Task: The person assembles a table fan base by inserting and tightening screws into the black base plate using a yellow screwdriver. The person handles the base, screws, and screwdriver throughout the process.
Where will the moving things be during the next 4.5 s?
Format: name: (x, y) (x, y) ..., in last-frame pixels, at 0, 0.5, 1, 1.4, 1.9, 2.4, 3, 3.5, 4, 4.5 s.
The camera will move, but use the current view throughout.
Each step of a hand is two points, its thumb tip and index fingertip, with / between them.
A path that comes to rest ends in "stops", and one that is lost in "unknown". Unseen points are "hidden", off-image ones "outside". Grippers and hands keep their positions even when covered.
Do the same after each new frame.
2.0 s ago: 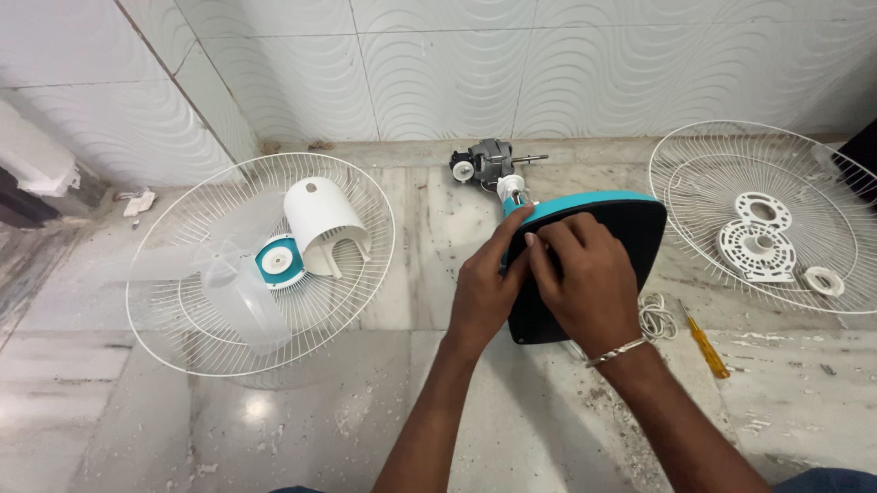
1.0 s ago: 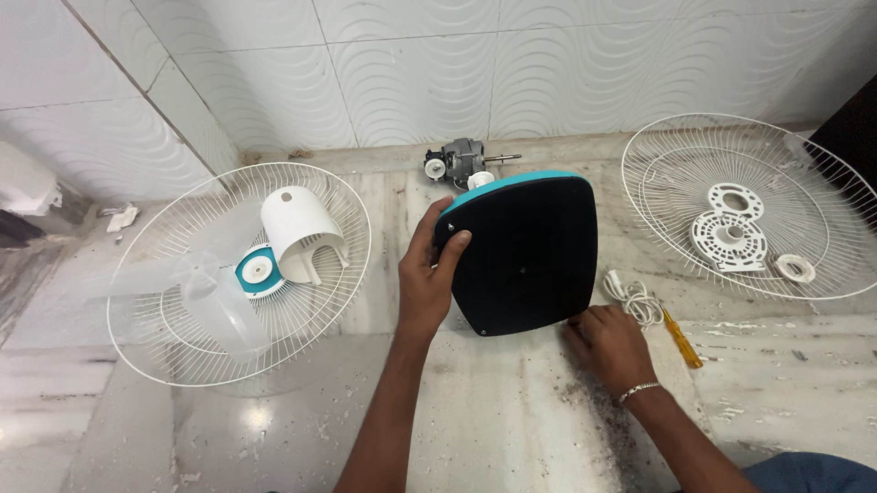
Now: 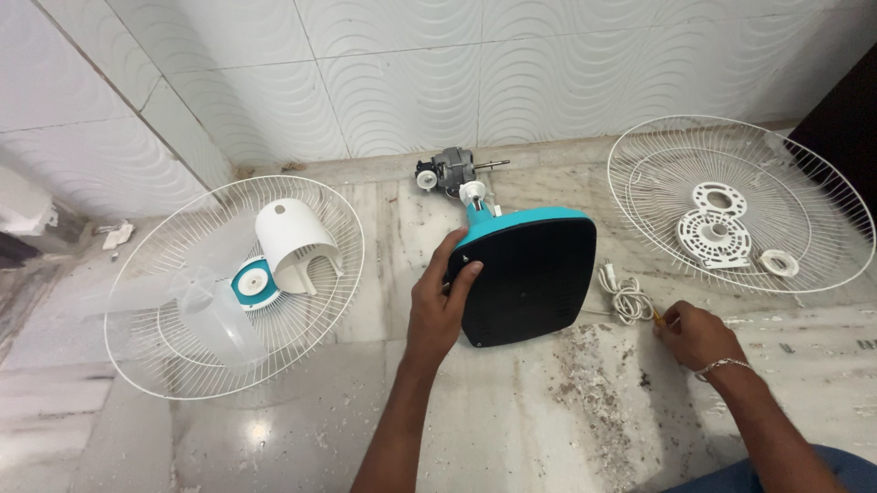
yellow screwdriver: (659, 319) (650, 255) (612, 252) (587, 265) (538, 295) (520, 291) (505, 285) (504, 284) (536, 286) (515, 303)
left hand: (478, 266)/(464, 230) (486, 268)/(473, 231) (507, 262)/(493, 227) (487, 255)/(472, 224) (484, 265)/(467, 226) (485, 266)/(467, 224) (485, 267)/(470, 225) (488, 268)/(469, 223) (488, 268)/(462, 225) (485, 266)/(463, 231)
right hand: (654, 330)/(668, 324) (643, 272)/(665, 260) (596, 258)/(607, 237) (581, 269)/(587, 250) (532, 302)/(538, 280) (517, 300)/(524, 279) (509, 297)/(511, 278) (511, 290)/(509, 291) (537, 288)/(535, 282) (507, 307)/(516, 288)

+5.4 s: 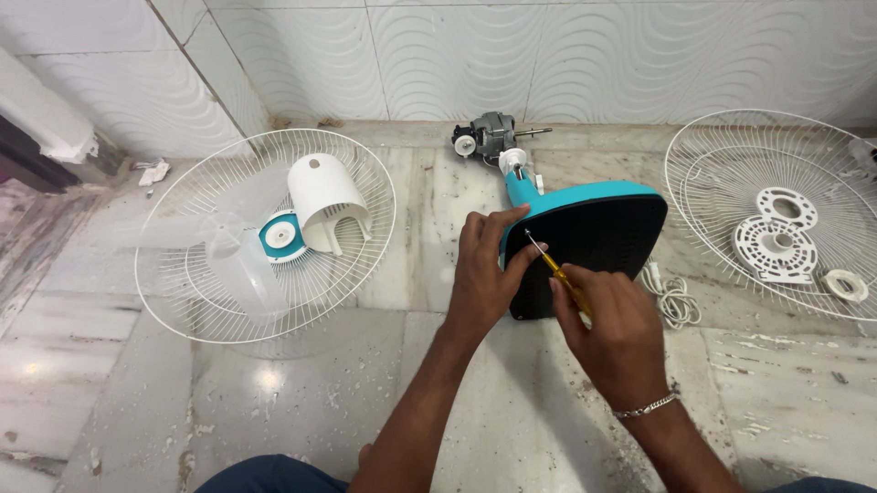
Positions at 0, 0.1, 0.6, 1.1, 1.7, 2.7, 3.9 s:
yellow screwdriver: (560, 275) (561, 278) (570, 273) (572, 277) (556, 266) (604, 265) (558, 277)
right hand: (555, 288)/(570, 273) (552, 285)/(566, 272) (583, 278)/(576, 282) (564, 286)/(572, 267) (561, 285)/(565, 267) (596, 275)/(606, 254) (550, 284)/(561, 271)

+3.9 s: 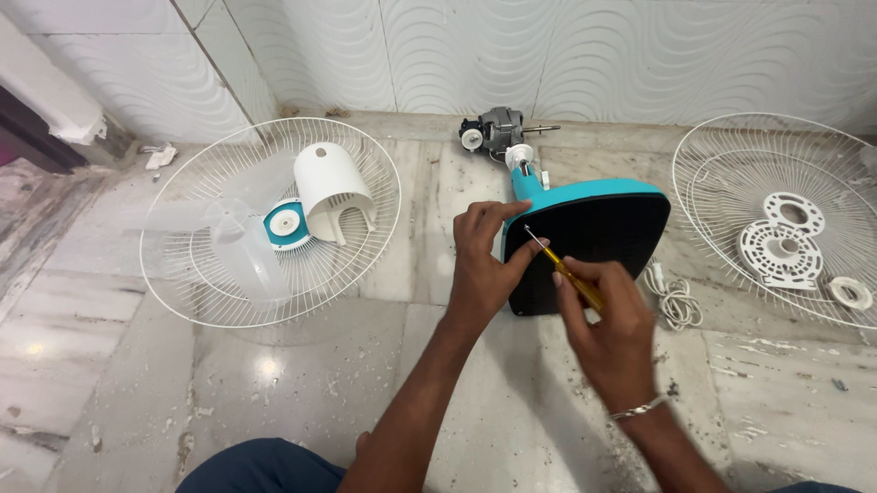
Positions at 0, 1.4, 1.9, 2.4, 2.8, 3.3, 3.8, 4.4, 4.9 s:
yellow screwdriver: (566, 271) (569, 271) (568, 272) (586, 261) (591, 271) (574, 275) (572, 274) (606, 252) (596, 269)
right hand: (558, 278)/(569, 266) (563, 283)/(570, 261) (564, 278)/(566, 270) (614, 261)/(590, 262) (580, 274)/(590, 254) (565, 280)/(573, 260) (573, 273)/(568, 268) (629, 259)/(611, 251) (584, 279)/(595, 249)

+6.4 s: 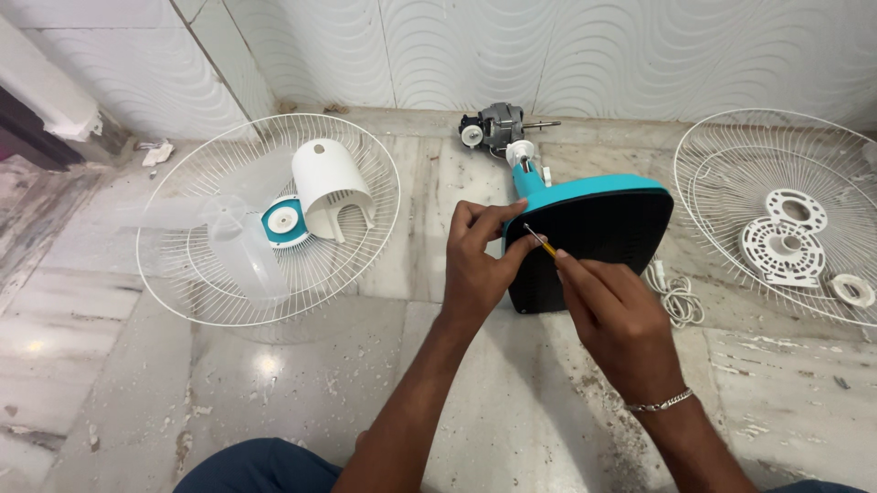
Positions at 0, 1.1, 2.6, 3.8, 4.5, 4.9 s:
yellow screwdriver: (552, 252) (569, 274) (568, 272) (592, 267) (570, 270) (570, 272)
right hand: (564, 280)/(561, 251) (567, 280)/(570, 254) (560, 278)/(570, 256) (579, 268)/(592, 250) (559, 277)/(570, 258) (558, 276)/(569, 257)

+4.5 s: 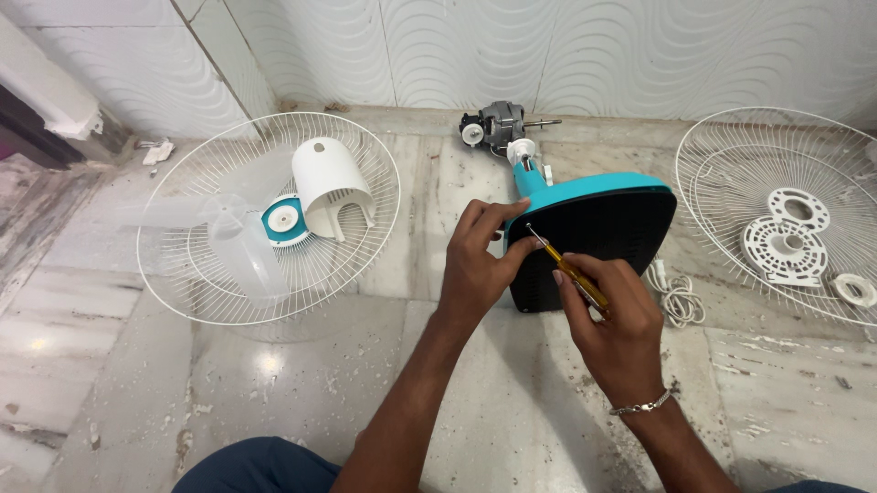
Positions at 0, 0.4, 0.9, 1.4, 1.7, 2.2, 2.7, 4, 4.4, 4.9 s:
yellow screwdriver: (570, 271) (570, 273) (565, 273) (567, 260) (582, 267) (570, 273) (563, 276) (557, 266) (572, 269) (755, 277)
right hand: (559, 278)/(570, 259) (558, 277)/(569, 257) (553, 278)/(569, 268) (580, 265)/(575, 272) (578, 271)/(583, 260) (559, 277)/(568, 256) (553, 281)/(562, 257) (572, 263)/(561, 275) (594, 262)/(570, 273) (764, 270)/(738, 273)

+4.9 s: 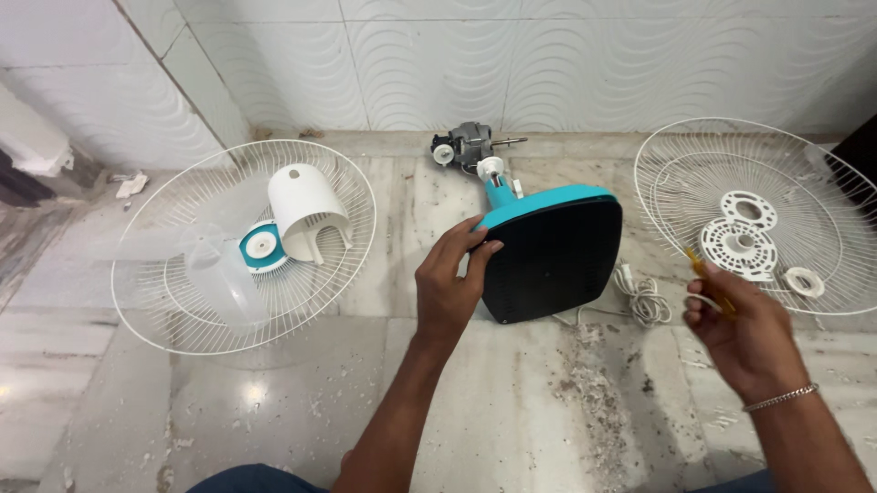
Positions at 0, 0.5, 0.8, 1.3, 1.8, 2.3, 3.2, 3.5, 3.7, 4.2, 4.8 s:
teal fan base with black plate and motor: (550, 255) (548, 258) (552, 258) (557, 250) (557, 250) (557, 250) (567, 253) (548, 259) (548, 255) (547, 261) (552, 264)
yellow screwdriver: (707, 277) (723, 336) (723, 353) stops
small metal screw: hidden hidden hidden hidden hidden hidden (723, 269) (672, 217) (652, 226) (621, 231) (614, 221)
left hand: (493, 244)/(484, 230) (496, 242)/(483, 231) (503, 241)/(487, 215) (589, 277)/(589, 259) (577, 303)/(574, 279) (565, 301)/(558, 276) (590, 241)/(585, 201) (610, 243)/(588, 186) (606, 225)/(586, 187) (605, 226)/(579, 197) (610, 226)/(583, 201)
right hand: (714, 269)/(693, 273) (716, 349)/(729, 344) (713, 348)/(726, 340) (819, 360)/(826, 358) (802, 380)/(808, 370) (798, 376)/(807, 375) (727, 275)/(730, 273) (674, 226)/(676, 221) (654, 232)/(654, 226) (623, 236)/(622, 224) (616, 230)/(615, 219)

